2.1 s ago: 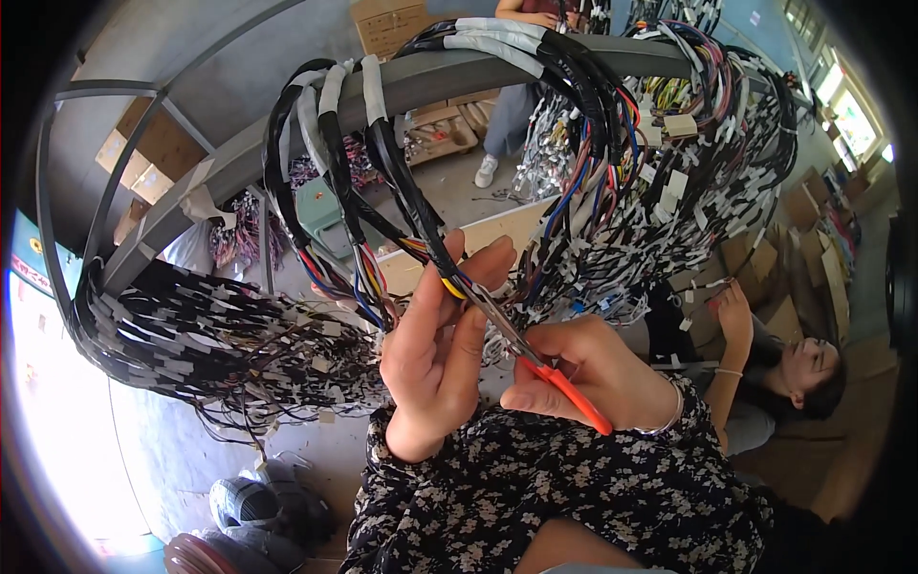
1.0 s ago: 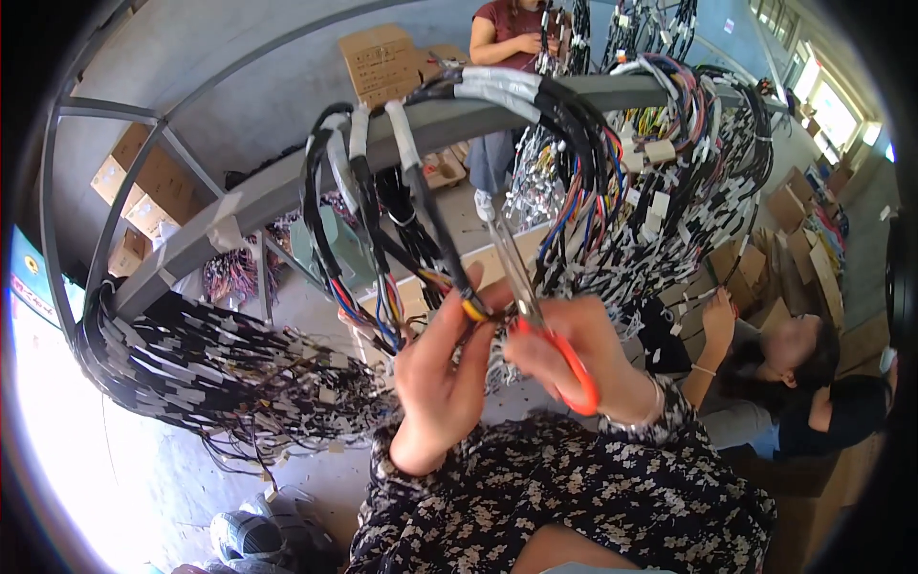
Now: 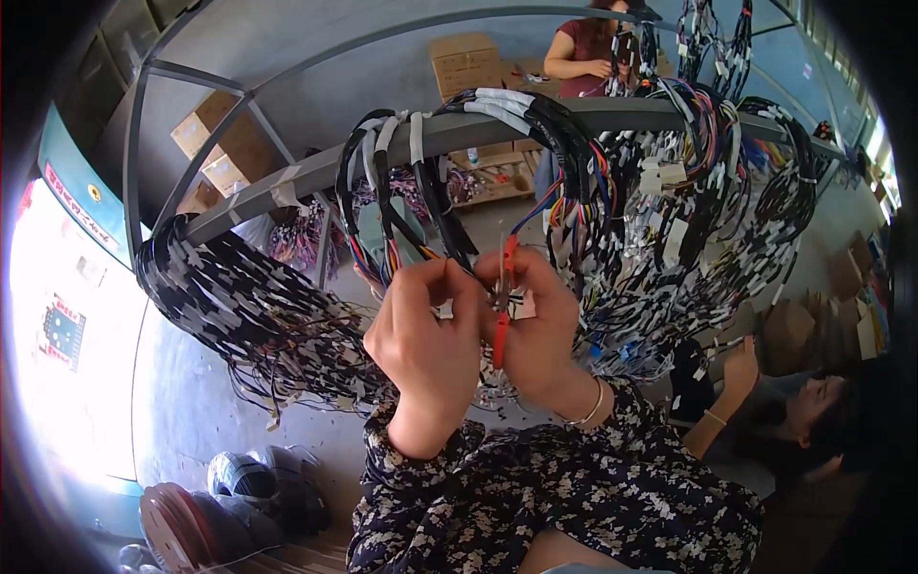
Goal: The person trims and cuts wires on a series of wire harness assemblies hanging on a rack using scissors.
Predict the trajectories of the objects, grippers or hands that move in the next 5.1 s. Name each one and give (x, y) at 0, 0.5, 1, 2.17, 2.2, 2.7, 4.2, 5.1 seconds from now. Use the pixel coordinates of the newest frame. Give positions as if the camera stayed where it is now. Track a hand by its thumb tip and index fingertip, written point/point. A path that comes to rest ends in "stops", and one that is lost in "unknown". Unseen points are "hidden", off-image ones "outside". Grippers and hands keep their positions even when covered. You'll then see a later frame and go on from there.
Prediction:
orange-handled scissors: (502, 301) (560, 280) (558, 297) (544, 327) (542, 328) (525, 326) (533, 322) (514, 324)
black-taped wire harness: (453, 244) (471, 246) (479, 246) (441, 221) (435, 215) (436, 220) (441, 238) (421, 236)
left hand: (453, 272)/(441, 275) (468, 260)/(475, 268) (476, 264)/(492, 254) (500, 272)/(464, 252) (497, 273)/(457, 256) (487, 293)/(472, 257) (450, 320)/(473, 266) (443, 294)/(452, 282)
right hand: (472, 301)/(490, 263) (503, 300)/(511, 277) (510, 297)/(522, 275) (501, 320)/(526, 303) (497, 321)/(521, 304) (486, 327)/(509, 312) (494, 318)/(513, 306) (483, 324)/(500, 312)

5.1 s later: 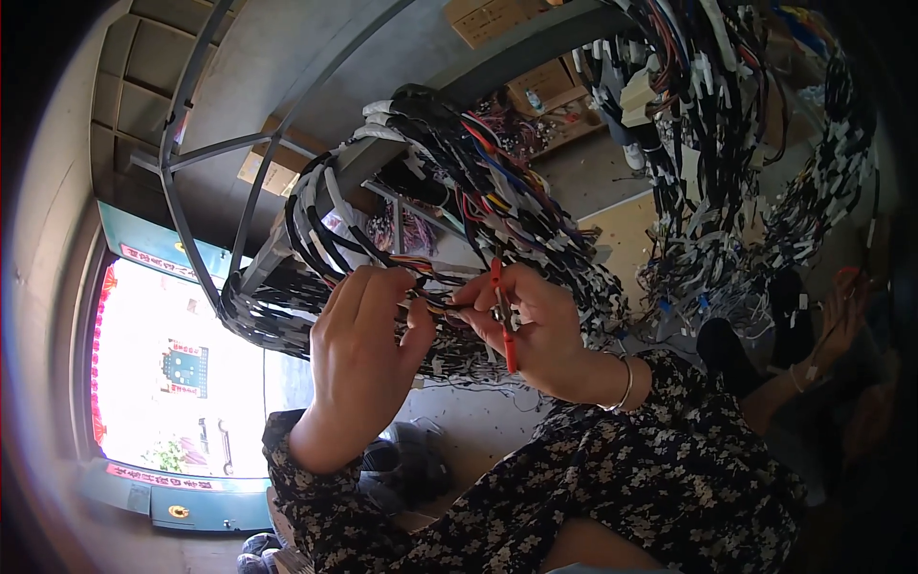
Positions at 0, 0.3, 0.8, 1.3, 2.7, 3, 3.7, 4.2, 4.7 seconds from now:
orange-handled scissors: (503, 314) (504, 315) (503, 315) (506, 325) (497, 324) (461, 317) (489, 295) (536, 324) (466, 298)
black-taped wire harness: (379, 258) (374, 253) (360, 238) (345, 218) (348, 280) (355, 281) (360, 288) (393, 298) (349, 265)
left hand: (409, 305)/(405, 297) (407, 313)/(412, 285) (403, 276)/(407, 256) (416, 296)/(398, 269) (363, 304)/(354, 305) (366, 308)/(351, 308) (363, 283)/(350, 276) (383, 301)/(402, 275) (371, 335)/(373, 326)
right hand: (471, 318)/(484, 305) (475, 319)/(485, 306) (466, 325)/(483, 309) (463, 330)/(468, 305) (449, 346)/(457, 326) (482, 331)/(482, 287) (515, 318)/(523, 276) (502, 327)/(509, 307) (434, 332)/(452, 310)

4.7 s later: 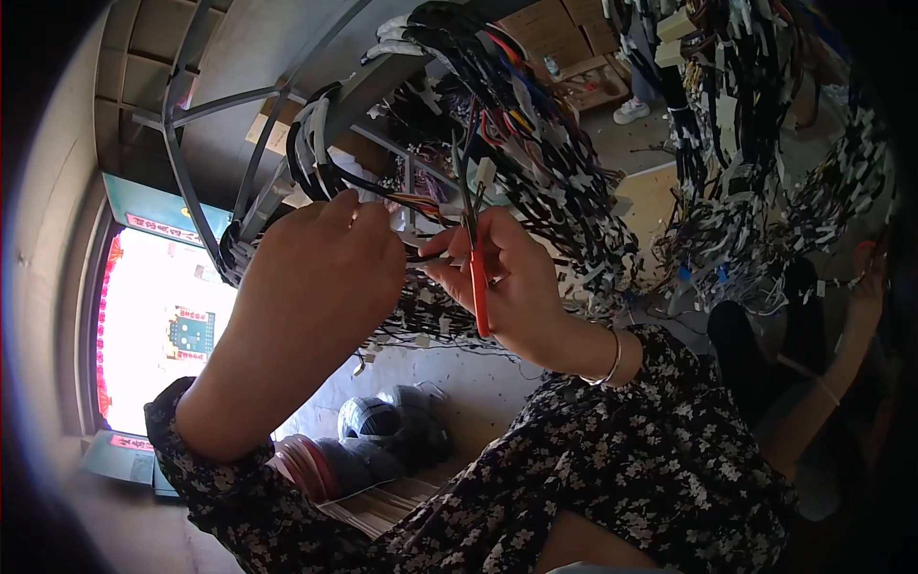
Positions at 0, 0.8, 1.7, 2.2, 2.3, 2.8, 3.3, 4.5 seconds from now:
orange-handled scissors: (473, 237) (534, 230) (458, 203) (469, 171) (470, 165) (473, 210) (486, 139) (484, 204)
black-taped wire harness: (344, 194) (360, 219) (416, 202) (423, 186) (425, 184) (412, 193) (424, 190) (413, 190)
left hand: (363, 270)/(366, 259) (398, 260)/(408, 236) (417, 248)/(456, 228) (426, 241)/(460, 236) (425, 236)/(462, 251) (421, 244)/(460, 248) (419, 234)/(453, 246) (437, 231)/(430, 222)
right hand: (436, 274)/(457, 250) (469, 239)/(474, 225) (443, 225)/(440, 192) (458, 216)/(440, 179) (462, 214)/(445, 179) (446, 217)/(437, 188) (446, 199)/(447, 166) (450, 220)/(439, 190)

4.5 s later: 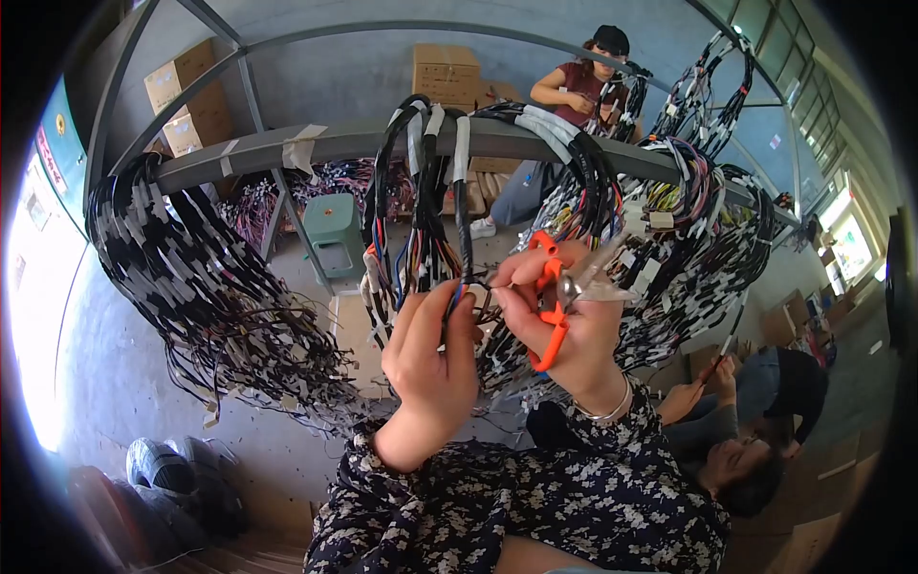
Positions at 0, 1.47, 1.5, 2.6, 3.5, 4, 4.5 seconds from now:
orange-handled scissors: (562, 291) (526, 265) (525, 264) (546, 271) (587, 299) (561, 385) (551, 408)
black-taped wire harness: (466, 251) (461, 219) (460, 219) (484, 246) (467, 247) (470, 254) (469, 254)
left hand: (463, 297)/(457, 286) (451, 296)/(491, 281) (452, 296)/(492, 281) (496, 318)/(492, 283) (465, 300)/(469, 279) (528, 381)/(510, 313) (533, 398)/(535, 374)
right hand: (502, 293)/(523, 267) (553, 256)/(570, 217) (558, 250)/(574, 216) (580, 276)/(579, 240) (551, 347)/(563, 317) (605, 428)/(537, 424) (600, 447)/(530, 440)

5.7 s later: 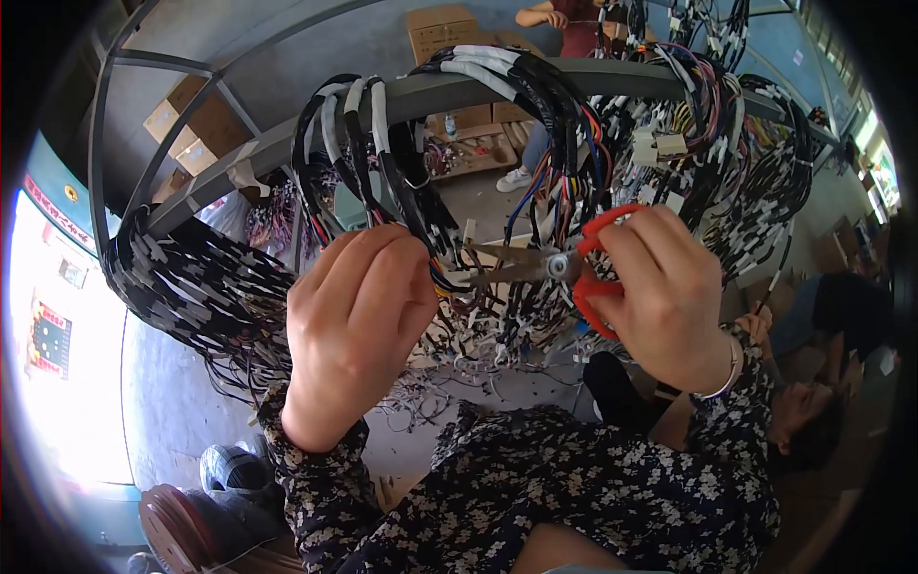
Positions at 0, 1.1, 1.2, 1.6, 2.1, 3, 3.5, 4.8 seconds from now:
orange-handled scissors: (564, 265) (513, 252) (510, 251) (475, 250) (514, 322) (646, 280) (469, 147) (568, 232)
black-taped wire harness: (413, 222) (396, 219) (395, 217) (388, 209) (414, 230) (465, 222) (462, 187) (477, 179)
left hand: (408, 266)/(413, 250) (383, 272)/(389, 261) (386, 273)/(390, 261) (384, 272)/(395, 257) (331, 346)/(337, 330) (447, 268)/(487, 233) (488, 268)/(528, 243) (508, 255)/(494, 233)
right hand: (599, 281)/(607, 246) (581, 227)/(596, 222) (577, 229)/(595, 227) (542, 231)/(562, 235) (555, 286)/(570, 278) (583, 313)/(599, 289) (442, 206)/(480, 211) (610, 239)/(609, 172)

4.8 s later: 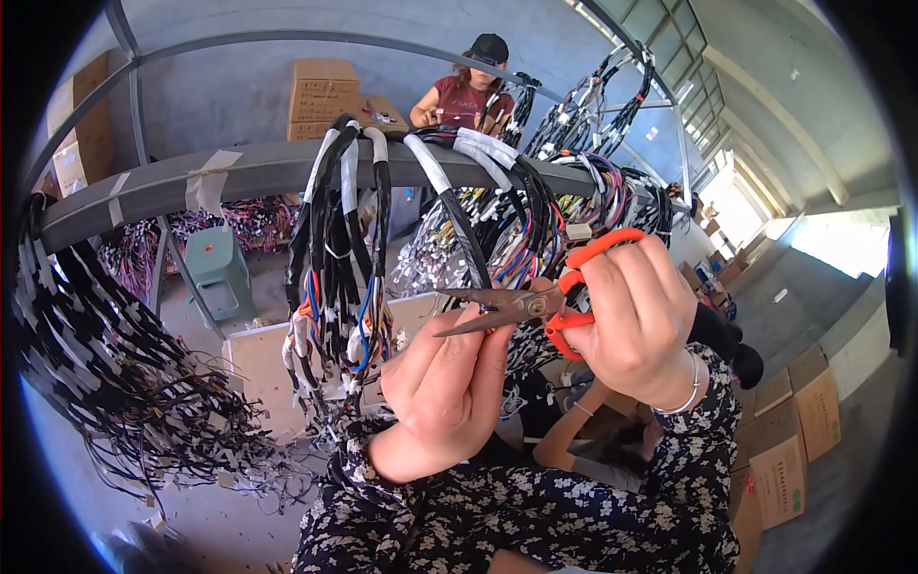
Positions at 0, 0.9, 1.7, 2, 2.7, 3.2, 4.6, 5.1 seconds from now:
orange-handled scissors: (542, 303) (600, 333) (548, 349) (552, 334) (534, 361) (502, 363) (515, 353) (519, 346)
black-taped wire harness: (475, 255) (360, 289) (393, 274) stops
black-taped wire harness: hidden hidden hidden hidden (460, 260) (491, 261) (500, 257) (498, 251)
left hand: (489, 324)/(484, 305) (323, 357)/(280, 347) (449, 423)/(466, 407) (407, 375)/(402, 379) (469, 299)/(450, 262) (491, 314)/(485, 269) (495, 312)/(498, 270) (497, 305)/(496, 266)
right hand: (571, 307)/(589, 258) (556, 333)/(583, 309) (524, 345)/(526, 341) (521, 339)/(527, 326) (520, 388)/(502, 379) (500, 394)/(490, 402) (507, 367)/(502, 394) (513, 365)/(508, 402)

